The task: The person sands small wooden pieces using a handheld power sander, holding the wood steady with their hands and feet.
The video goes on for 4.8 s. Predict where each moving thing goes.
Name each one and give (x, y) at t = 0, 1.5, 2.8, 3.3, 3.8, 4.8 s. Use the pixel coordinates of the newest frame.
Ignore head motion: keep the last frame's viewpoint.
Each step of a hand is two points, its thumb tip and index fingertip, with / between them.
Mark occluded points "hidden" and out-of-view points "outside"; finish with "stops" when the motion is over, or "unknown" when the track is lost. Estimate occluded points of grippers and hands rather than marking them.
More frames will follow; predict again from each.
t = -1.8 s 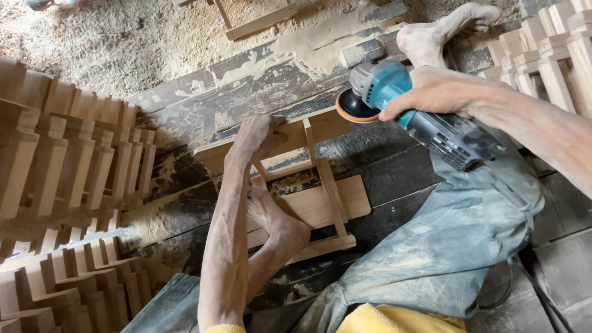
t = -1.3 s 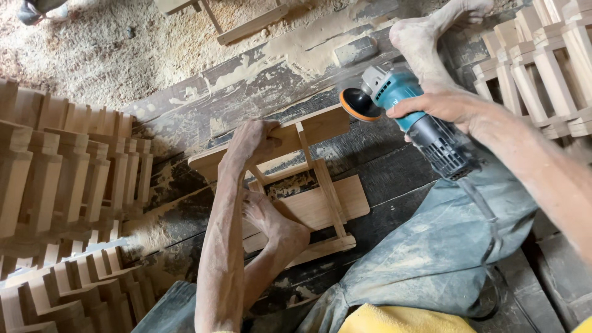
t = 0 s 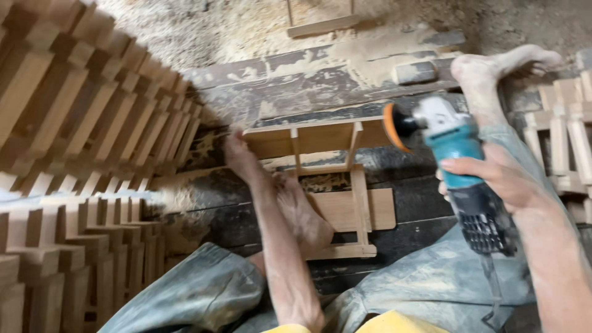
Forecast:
teal power sander with orange disc: (458, 165) (477, 142) (472, 208) (499, 217) (495, 216) (501, 239)
small wooden folding stool: (324, 180) (329, 179) (343, 176) (348, 175) (347, 172) (345, 145)
left hand: (236, 138)/(243, 131) (248, 144)/(247, 139) (344, 101)/(326, 96) (346, 153)/(345, 156) (343, 156)/(347, 142) (353, 179)/(356, 173)
right hand: (442, 165)/(442, 167) (453, 139)/(459, 146) (480, 203)/(451, 203) (518, 217)/(475, 204) (514, 216)/(472, 202) (521, 245)/(477, 225)

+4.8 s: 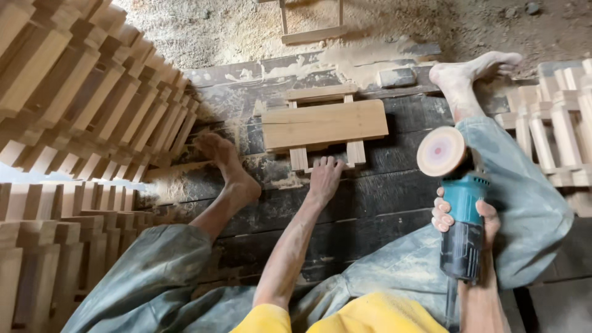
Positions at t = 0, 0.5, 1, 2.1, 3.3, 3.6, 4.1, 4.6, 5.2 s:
teal power sander with orange disc: (463, 203) (436, 190) (371, 72) (424, 76) (351, 77) (304, 86) (350, 82) (317, 84) (302, 93)
small wooden folding stool: (325, 127) (311, 132) (300, 84) (324, 110) (320, 114) stops
left hand: (336, 169)/(339, 163) (341, 165)/(342, 160) (346, 278)/(353, 279) (338, 164)/(335, 157) (346, 78)/(343, 83) (305, 85)/(305, 91) (347, 89)/(344, 94) (317, 93)/(315, 98) (305, 154)/(289, 156)
right hand: (480, 206)/(443, 194) (450, 188)/(413, 173) (367, 72)/(358, 59) (427, 78)/(404, 71) (337, 88)/(358, 98) (289, 100)/(306, 108) (330, 87)/(347, 100) (298, 94)/(316, 104) (286, 101)/(302, 101)

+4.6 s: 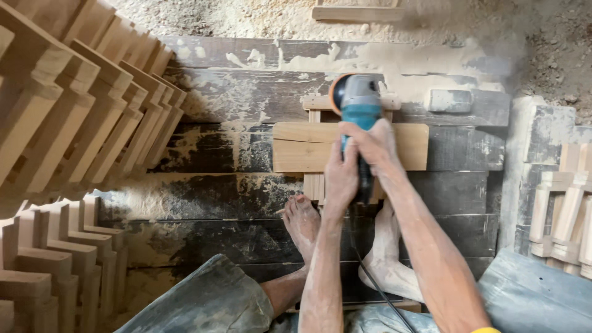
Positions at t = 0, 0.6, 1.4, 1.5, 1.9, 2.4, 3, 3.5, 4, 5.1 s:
teal power sander with orange disc: (359, 118) (334, 116) (411, 119) (384, 117) (334, 119) (445, 125) (350, 156) (322, 163) (347, 162) (289, 156)
left hand: (359, 139)/(351, 134) (322, 195)/(302, 190) (409, 136)/(396, 126) (379, 139)/(371, 133) (330, 140)/(320, 128) (443, 139)/(429, 135) (342, 196)/(342, 178) (315, 189)/(307, 176) (347, 189)/(340, 175) (284, 192)/(280, 171)
right hand: (330, 128)/(349, 139) (312, 130)/(331, 125) (390, 123)/(401, 144) (362, 117)/(370, 149) (309, 134)/(327, 130) (421, 122)/(431, 138) (327, 165)/(347, 170) (297, 175)/(317, 180) (319, 174)/(333, 175) (267, 170)/(296, 149)

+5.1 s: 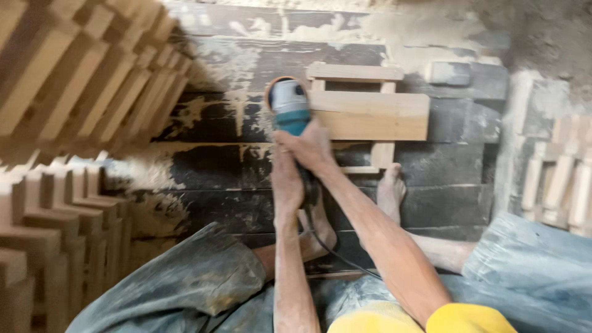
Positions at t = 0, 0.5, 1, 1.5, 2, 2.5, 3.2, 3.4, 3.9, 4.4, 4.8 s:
teal power sander with orange disc: (293, 122) (427, 130) (339, 134) (294, 139) (391, 147) (444, 138) (292, 126) (353, 128) (465, 130) (488, 142) (486, 145)
small wooden folding stool: (352, 117) (352, 117) (352, 117) (352, 117) (352, 117) (352, 117) (352, 117) (352, 117) (352, 117) (353, 114) (351, 95)
left hand: (289, 157)/(284, 138) (414, 151)/(407, 139) (330, 172)/(310, 161) (287, 163)/(284, 152) (383, 168)/(375, 158) (438, 154)/(428, 148) (286, 149)/(279, 134) (349, 157)/(340, 145) (454, 136)/(442, 132) (365, 89)/(373, 43) (314, 113)/(301, 106)
right hand: (272, 135)/(300, 117) (398, 129)/(409, 142) (319, 141)/(340, 144) (267, 151)/(290, 140) (368, 144)/(379, 173) (423, 142)/(432, 156) (272, 132)/(307, 122) (323, 138)/(335, 142) (451, 124)/(455, 135) (483, 130)/(474, 138) (486, 135)/(476, 140)

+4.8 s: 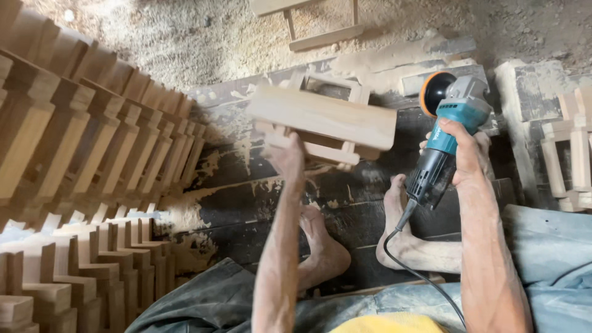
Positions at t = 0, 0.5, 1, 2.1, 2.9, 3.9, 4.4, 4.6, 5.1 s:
teal power sander with orange disc: (447, 131) (424, 146) (396, 166) (323, 170) (409, 147) (417, 151) (308, 169) (284, 176) (387, 161)
small wooden folding stool: (321, 118) (343, 140) (337, 139) stops
left hand: (293, 138)/(283, 136) (331, 171)/(335, 184) (360, 173)/(364, 186) (318, 196)/(313, 188) (397, 164)/(397, 163) (406, 165)/(403, 162) (309, 204)/(303, 192) (277, 198)/(289, 189) (377, 177)/(379, 169)
right hand: (441, 122)/(440, 130) (405, 140)/(420, 148) (364, 167)/(383, 172) (305, 182)/(323, 168) (388, 155)/(406, 163) (398, 160)/(409, 171) (281, 182)/(305, 166) (266, 192)/(296, 174) (371, 173)/(389, 172)

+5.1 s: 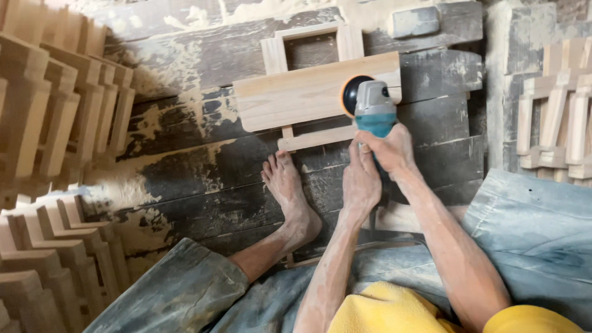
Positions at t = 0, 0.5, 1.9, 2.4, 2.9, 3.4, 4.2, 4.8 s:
teal power sander with orange disc: (375, 122) (422, 103) (263, 103) (296, 96) (394, 84) (393, 83) (357, 92) (400, 80)
left hand: (367, 146)/(366, 133) (407, 121)/(399, 120) (250, 129)/(265, 128) (286, 150)/(277, 148) (383, 102)/(379, 104) (375, 113)/(368, 103) (351, 113)/(362, 114) (395, 106)/(385, 108)
right hand: (354, 135)/(371, 132) (401, 111)/(411, 119) (240, 121)/(263, 113) (274, 114)/(301, 103) (370, 98)/(383, 105) (367, 88)/(385, 96) (330, 106)/(343, 110) (388, 90)/(393, 84)

